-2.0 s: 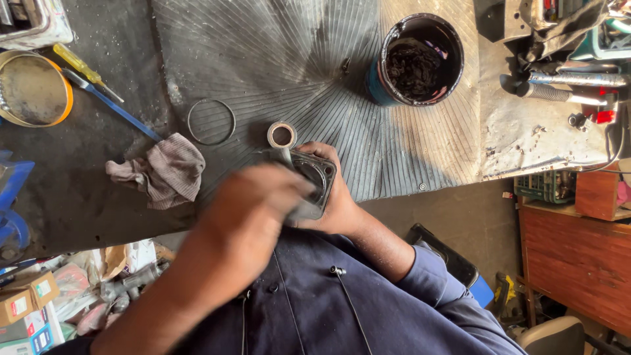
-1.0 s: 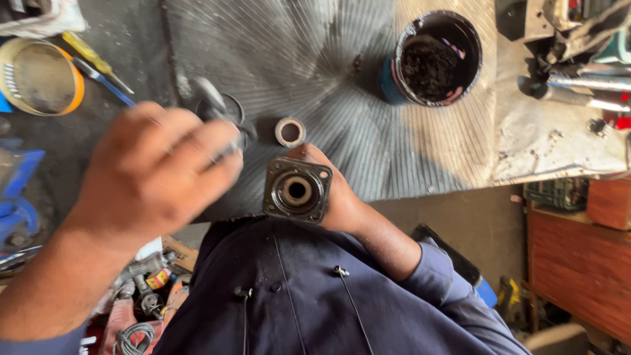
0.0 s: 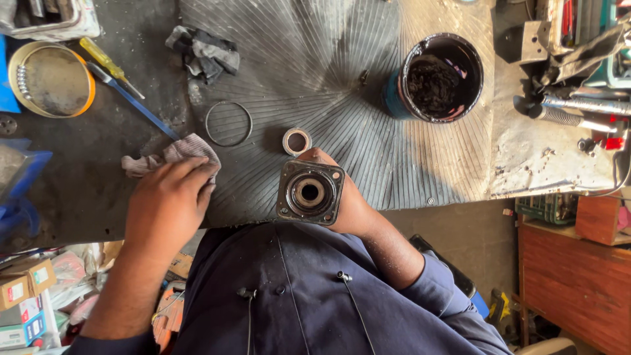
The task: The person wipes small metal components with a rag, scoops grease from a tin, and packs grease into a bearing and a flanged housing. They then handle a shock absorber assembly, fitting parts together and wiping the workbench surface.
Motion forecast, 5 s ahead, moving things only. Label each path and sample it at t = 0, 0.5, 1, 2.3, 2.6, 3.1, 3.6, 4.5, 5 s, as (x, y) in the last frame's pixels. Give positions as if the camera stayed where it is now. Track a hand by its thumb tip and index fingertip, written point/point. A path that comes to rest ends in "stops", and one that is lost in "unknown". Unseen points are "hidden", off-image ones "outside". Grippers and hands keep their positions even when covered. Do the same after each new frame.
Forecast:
metal housing with square flange and shaft: (310, 192) (307, 188) (291, 190) (234, 207) (258, 198) (277, 194) (283, 198) (291, 188) (326, 176)
dark grey greasy rag: (203, 53) (203, 53) (206, 112) (201, 194) (234, 189) (257, 172) (263, 173) (280, 175) (253, 142)
left hand: (211, 184)/(214, 165) (212, 100)/(204, 78) (185, 126)/(177, 120) (191, 241)/(201, 229) (226, 237)/(227, 214) (252, 214)/(271, 203) (247, 225)/(240, 214) (272, 201)/(287, 192) (221, 157)/(228, 133)
right hand: (291, 210)/(291, 184) (288, 205)/(287, 175) (273, 202)/(277, 177) (219, 222)/(222, 188) (239, 219)/(245, 179) (253, 210)/(255, 183) (265, 208)/(260, 178) (270, 199)/(272, 165) (304, 203)/(307, 156)

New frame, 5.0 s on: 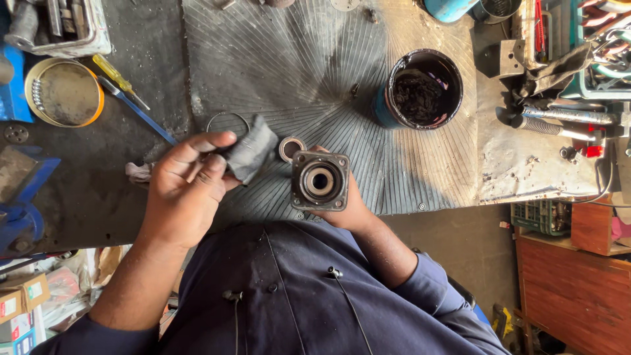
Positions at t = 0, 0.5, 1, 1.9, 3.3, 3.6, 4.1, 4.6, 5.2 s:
metal housing with square flange and shaft: (319, 181) (316, 179) (326, 178) (185, 182) outside outside outside outside outside
dark grey greasy rag: (250, 150) (171, 91) (159, 58) stops
steel vise handle: hidden hidden hidden hidden outside (67, 290) (38, 307) outside (34, 311)
left hand: (221, 162)/(227, 140) (133, 81)/(132, 51) (107, 74)/(77, 34) (75, 248)/(65, 226) outside/(5, 307) (45, 307)/(52, 297) outside outside (2, 334)/(10, 310)
right hand: (298, 207)/(301, 162) (299, 209)/(300, 162) (303, 206)/(305, 163) (180, 172)/(172, 158) outside outside outside outside outside

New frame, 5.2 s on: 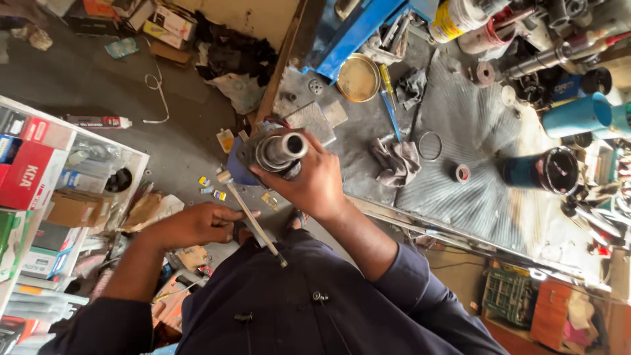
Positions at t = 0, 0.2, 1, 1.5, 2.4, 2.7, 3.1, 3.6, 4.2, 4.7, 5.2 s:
metal housing with square flange and shaft: (276, 152) (274, 153) (273, 154) (270, 156) (266, 159) (266, 159) (265, 158) (265, 155) (267, 159) (260, 161) (256, 164)
steel vise handle: (253, 220) (190, 123) (244, 209) (247, 200) (241, 223) (208, 180) (183, 138) (226, 209) (231, 230) (233, 234) (197, 184)
left hand: (226, 228)/(234, 212) (199, 187)/(211, 152) (226, 222)/(240, 195) (221, 213)/(229, 203) (215, 243)/(228, 226) (206, 210)/(215, 190) (187, 188)/(199, 155) (215, 230)/(228, 216) (218, 253)/(227, 247) (235, 278)/(240, 265) (209, 171)/(207, 160)
right hand: (256, 168)/(278, 135) (252, 169)/(276, 135) (252, 172)/(280, 143) (247, 173)/(276, 138) (245, 178)/(277, 141) (244, 177)/(274, 144) (242, 177)/(273, 143) stops

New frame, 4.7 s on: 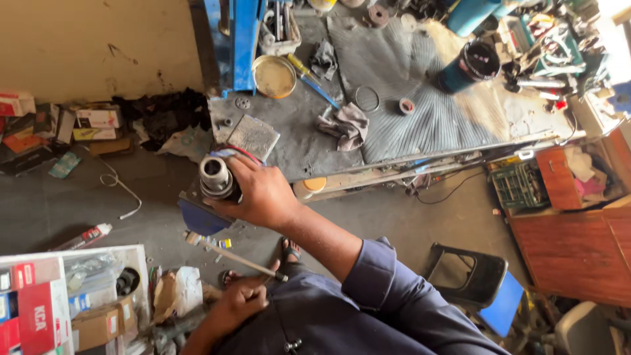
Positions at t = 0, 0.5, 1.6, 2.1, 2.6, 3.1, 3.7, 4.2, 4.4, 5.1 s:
pinkish ribbed cloth: (345, 125) (345, 125) (345, 125) (339, 124) (373, 160) (398, 168) (353, 223) (362, 228) (343, 202) (368, 107)
steel vise handle: (240, 259) (185, 236) hidden (204, 230) (204, 230) (204, 230) (204, 230) (204, 230) hidden hidden
left hand: (262, 296)/(262, 283) (189, 219)/(183, 211) (240, 275)/(244, 240) (286, 229)/(283, 203) (391, 187)/(371, 166) (407, 185)/(385, 154) (363, 228)/(350, 197) (368, 235)/(356, 215) (344, 195)/(355, 180) (369, 105)/(356, 103)
right hand: (210, 204)/(221, 161) (207, 204)/(216, 159) (335, 151)/(336, 128) (353, 139)/(356, 120) (410, 158)/(413, 148) (424, 160)/(410, 143) (357, 161)/(315, 202) (417, 252)/(359, 227) (432, 170)/(388, 170) (397, 92)/(393, 77)

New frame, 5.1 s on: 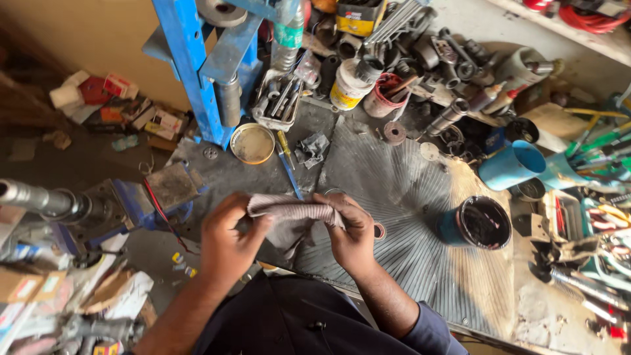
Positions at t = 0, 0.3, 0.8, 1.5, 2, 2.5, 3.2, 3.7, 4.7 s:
dark grey greasy rag: (312, 150) (312, 150) (312, 150) (312, 150) (312, 150) (312, 150) (312, 150) (312, 150) (304, 194)
pinkish ribbed cloth: (292, 217) (294, 225) (315, 215) (314, 194) (302, 223) (282, 191) (281, 183) stops
small clear plastic packet with red print: (308, 69) (308, 69) (308, 69) (308, 69) (308, 69) (308, 69) (314, 79) (329, 151) (365, 165)
left hand: (272, 215)/(263, 206) (281, 251)/(276, 216) (291, 206)/(309, 198) (314, 228)/(314, 198) (284, 223)/(295, 220) (272, 216)/(266, 185) (233, 251)/(235, 239) (245, 243)/(250, 234) (301, 209)/(303, 197)
right hand: (322, 216)/(316, 198) (321, 212)/(315, 201) (318, 213)/(322, 185) (342, 193)/(285, 201) (304, 245)/(307, 182) (320, 130)/(327, 111) (312, 93)/(315, 94) (329, 171)/(340, 166) (353, 170)/(358, 155)

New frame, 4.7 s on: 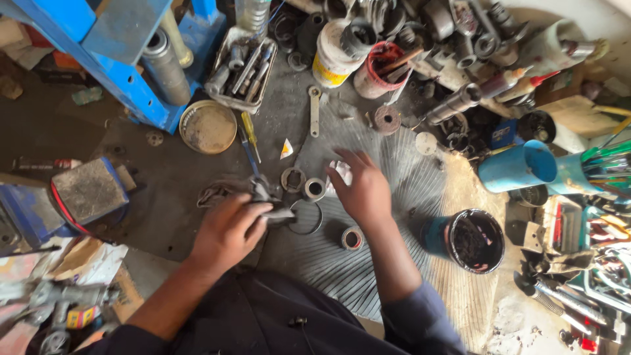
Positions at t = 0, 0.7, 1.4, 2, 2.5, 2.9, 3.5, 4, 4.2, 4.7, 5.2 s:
dark grey greasy rag: (266, 199) (230, 212) (225, 186) stops
thin black O-ring: (305, 216) (305, 216) (303, 218) (304, 231) (356, 196) (393, 171) stops
white and yellow scrap: (287, 149) (279, 174) (167, 143) stops
notched metal ring: (293, 179) (293, 179) (293, 179) (293, 179) (293, 179) (293, 179) (293, 179) (292, 185) (291, 186) (296, 184) (198, 213)
flat steel washer: (297, 61) (297, 61) (297, 61) (297, 61) (297, 61) (297, 61) (289, 66) (272, 183) (272, 183) (271, 185) (174, 203)
left hand: (261, 219)/(263, 205) (220, 238)/(226, 223) (270, 241)/(282, 227) (281, 231)/(285, 217) (249, 230)/(257, 216) (241, 226)/(250, 210) (243, 228)/(249, 211) (243, 230)/(248, 213) (256, 213)/(252, 204) (270, 190)/(264, 184) (168, 224)/(172, 205)
right hand: (328, 171)/(336, 152) (277, 166)/(272, 161) (306, 241)/(308, 228) (328, 222)/(329, 215) (360, 175)/(368, 159) (296, 126)/(303, 113) (284, 92)/(282, 66) (299, 186)/(289, 177) (291, 203)/(295, 171) (293, 202)/(300, 173) (189, 232)/(194, 197)

